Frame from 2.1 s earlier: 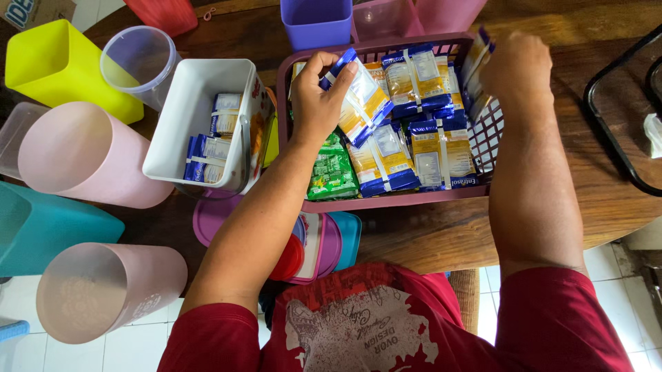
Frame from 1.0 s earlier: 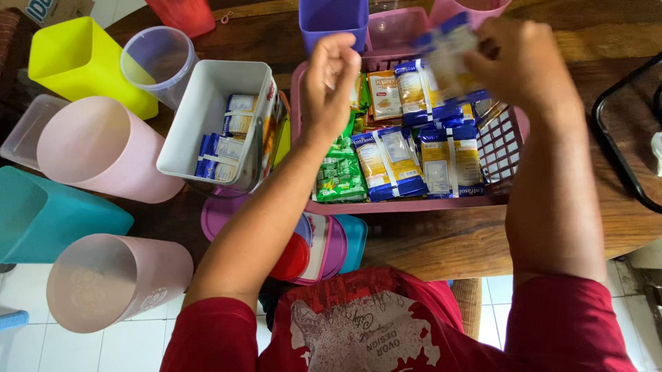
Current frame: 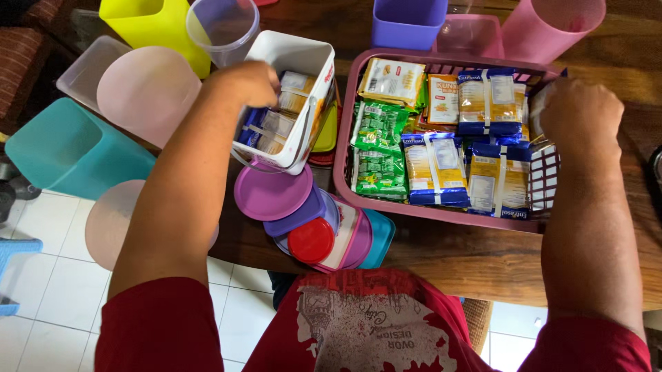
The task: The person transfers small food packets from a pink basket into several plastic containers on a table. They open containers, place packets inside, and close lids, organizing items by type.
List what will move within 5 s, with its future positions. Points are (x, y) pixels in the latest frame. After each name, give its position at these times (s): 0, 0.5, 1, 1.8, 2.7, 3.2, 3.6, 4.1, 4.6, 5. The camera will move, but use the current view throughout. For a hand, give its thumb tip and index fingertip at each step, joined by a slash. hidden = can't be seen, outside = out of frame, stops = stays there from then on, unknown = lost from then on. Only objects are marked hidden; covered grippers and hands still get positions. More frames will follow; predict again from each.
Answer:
blue and yellow Entrasol packet: (545, 101) (571, 80) (569, 81) (534, 43) (615, 70) (563, 92) (577, 82) (612, 84) stops
bunch of blue and yellow packets: (266, 130) (270, 134) (253, 124) (463, 74) (445, 70) (431, 66) (439, 68) (454, 76) (451, 106) (452, 101)
blue and yellow Entrasol packet: hidden hidden hidden hidden hidden hidden hidden (452, 82) (479, 92) (620, 123)
left hand: (270, 108)/(274, 93) (263, 127)/(259, 114) (244, 117)/(250, 100) (439, 72)/(450, 58) (435, 60)/(434, 58) (421, 55)/(425, 52) (415, 58)/(429, 53) (439, 76)/(445, 66) (456, 110)/(454, 101) (446, 83)/(450, 84)
right hand: (560, 87)/(573, 96) (564, 87)/(581, 84) (564, 87)/(573, 85) (496, 76)/(519, 30) (637, 73)/(655, 59) (571, 91)/(611, 76) (561, 84)/(593, 68) (475, 76)/(499, 58) (504, 76)/(520, 68) outside

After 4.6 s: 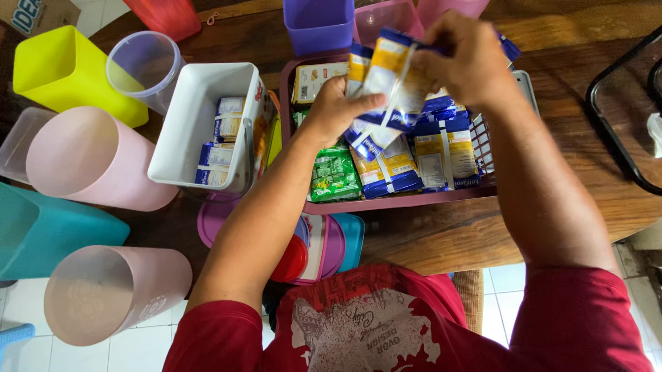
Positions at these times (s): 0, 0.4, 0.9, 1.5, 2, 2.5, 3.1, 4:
bunch of blue and yellow packets: (374, 98) (377, 92) (383, 83) (374, 82) (374, 80) (393, 94) (507, 98) (493, 141)
blue and yellow Entrasol packet: (398, 79) (525, 82) (491, 134) hidden hidden hidden hidden hidden
blue and yellow Entrasol packet: hidden (379, 98) (375, 86) (385, 98) (502, 108) hidden hidden hidden
left hand: (382, 100)/(381, 92) (366, 77)/(373, 76) (353, 65)/(369, 70) (367, 75)/(372, 97) (355, 64)/(362, 83) (373, 93)/(376, 99) (392, 172)/(386, 149) (238, 92)/(233, 90)
right hand: (415, 59)/(428, 49) (553, 37)/(549, 27) (506, 128)/(514, 116) (408, 100)/(421, 85) (519, 103)/(544, 105) (441, 102)/(460, 69) (524, 84)/(535, 84) (409, 110)/(423, 87)

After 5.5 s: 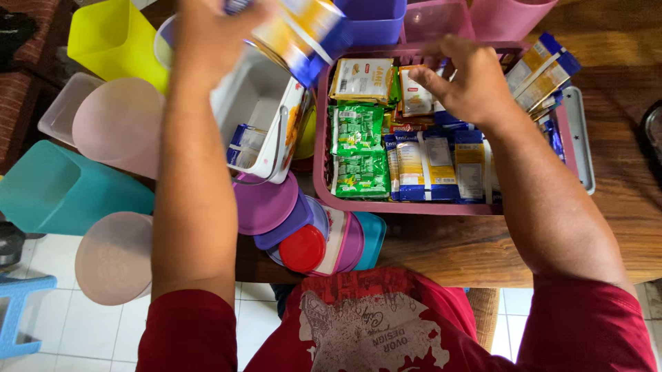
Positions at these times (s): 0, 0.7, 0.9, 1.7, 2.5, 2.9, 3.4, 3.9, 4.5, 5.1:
stack of blue and yellow packets: (298, 31) (390, 60) (393, 59) (371, 50) (373, 51) (371, 53) (377, 55) (376, 77) (377, 59) (383, 62)
blue and yellow Entrasol packet: hidden (406, 39) (410, 38) (544, 56) (522, 88) (510, 85) (526, 79) (543, 64) stops
blue and yellow Entrasol packet: hidden hidden hidden (381, 43) (379, 46) (378, 47) (383, 48) (406, 48) (588, 82) (559, 123)
left hand: (269, 16)/outside (389, 70)/(394, 53) (381, 69)/(385, 53) (358, 55)/(362, 45) (358, 56)/(361, 46) (357, 56)/(361, 46) (365, 60)/(366, 47) (375, 71)/(383, 59) (366, 58)/(370, 44) (372, 60)/(375, 46)
right hand: (412, 75)/(422, 59) (415, 62)/(437, 47) (428, 60)/(442, 56) (580, 75)/(585, 75) (546, 66)/(556, 33) (519, 67)/(526, 37) (525, 20)/(543, 21) (414, 78)/(433, 61) (595, 102)/(605, 76) (552, 128)/(578, 113)

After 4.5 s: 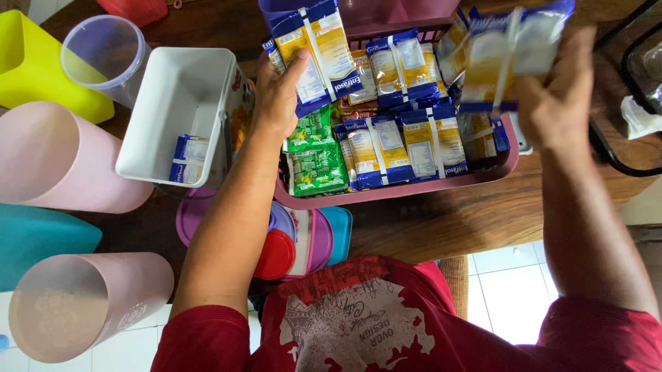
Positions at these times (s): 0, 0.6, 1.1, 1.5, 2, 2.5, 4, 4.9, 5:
stack of blue and yellow packets: (314, 56) (320, 58) (320, 58) (324, 63) (319, 80) (329, 67) (328, 72) (317, 72) (317, 72)
blue and yellow Entrasol packet: (511, 58) (494, 100) (486, 129) (486, 144) (486, 144) (486, 144) hidden hidden hidden
blue and yellow Entrasol packet: (318, 56) (323, 59) (323, 59) (327, 63) (345, 80) (442, 47) hidden hidden hidden
blue and yellow Entrasol packet: hidden hidden hidden hidden hidden (331, 67) (346, 75) (481, 110) (483, 117)
left hand: (303, 56)/(305, 41) (310, 58)/(311, 43) (311, 58)/(312, 43) (315, 62)/(319, 48) (322, 71)/(328, 74) (309, 64)/(313, 54) (321, 68)/(326, 56) stops
right hand: (522, 76)/(526, 51) (489, 105)/(509, 88) (488, 134)/(487, 139) (439, 95)/(449, 70) (362, 84)/(369, 27) (471, 55)/(480, 41) (417, 95)/(435, 62) (482, 124)/(502, 121) (487, 132)/(507, 134)

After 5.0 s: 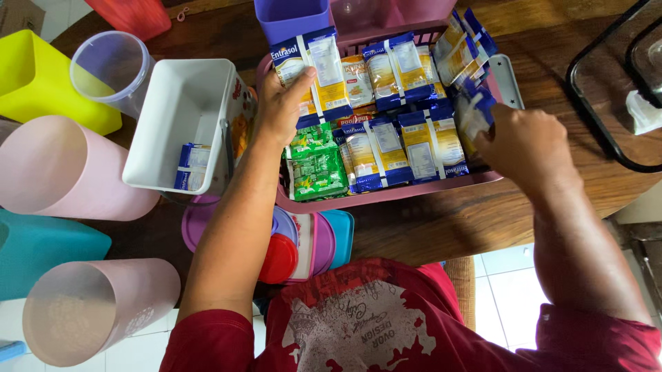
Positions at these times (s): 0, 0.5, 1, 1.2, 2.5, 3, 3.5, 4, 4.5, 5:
stack of blue and yellow packets: (309, 76) (313, 79) (328, 88) (348, 64) (408, 52) (399, 48) (396, 54) hidden hidden hidden
bundle of blue and yellow packets: (192, 166) (192, 166) (192, 166) (192, 166) (192, 166) (192, 166) (192, 166) (189, 155) (186, 145) (204, 51)
left hand: (311, 72)/(317, 59) (299, 68)/(313, 58) (317, 79)/(330, 73) (316, 77)/(329, 63) (305, 68)/(326, 60) (317, 77)/(329, 65) (281, 76)/(281, 59) (205, 171)/(197, 167) (193, 155)/(172, 133) (190, 21)/(184, 29)
right hand: (482, 131)/(502, 132) (483, 125)/(517, 121) (347, 100)/(357, 77) (366, 70)/(367, 64) (415, 57)/(421, 28) (390, 79)/(407, 47) (376, 82)/(381, 67) (363, 88)/(365, 52) (365, 90)/(368, 49) (361, 83)/(364, 50)

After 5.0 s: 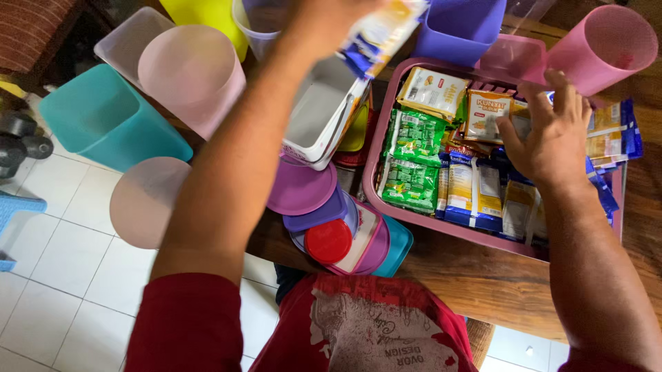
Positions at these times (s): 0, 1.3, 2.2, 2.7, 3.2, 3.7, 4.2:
bundle of blue and yellow packets: (381, 33) (463, 76) (470, 73) (469, 79) (470, 75) (480, 91) (491, 100)
blue and yellow Entrasol packet: hidden (534, 78) (572, 122) (564, 131) (548, 112) hidden hidden
blue and yellow Entrasol packet: hidden hidden (462, 70) (463, 76) (463, 72) (471, 90) (510, 100)
left hand: (382, 0)/(365, 4) (443, 71)/(452, 71) (447, 70)/(457, 72) (450, 73)/(456, 70) (449, 69)/(457, 68) (463, 79)/(460, 82) (489, 110)/(485, 96)
right hand: (502, 122)/(527, 94) (562, 85)/(556, 99) (606, 137)/(620, 100) (531, 168)/(574, 139) (532, 131)/(553, 117) (524, 124)/(550, 97) (516, 116)/(522, 104)

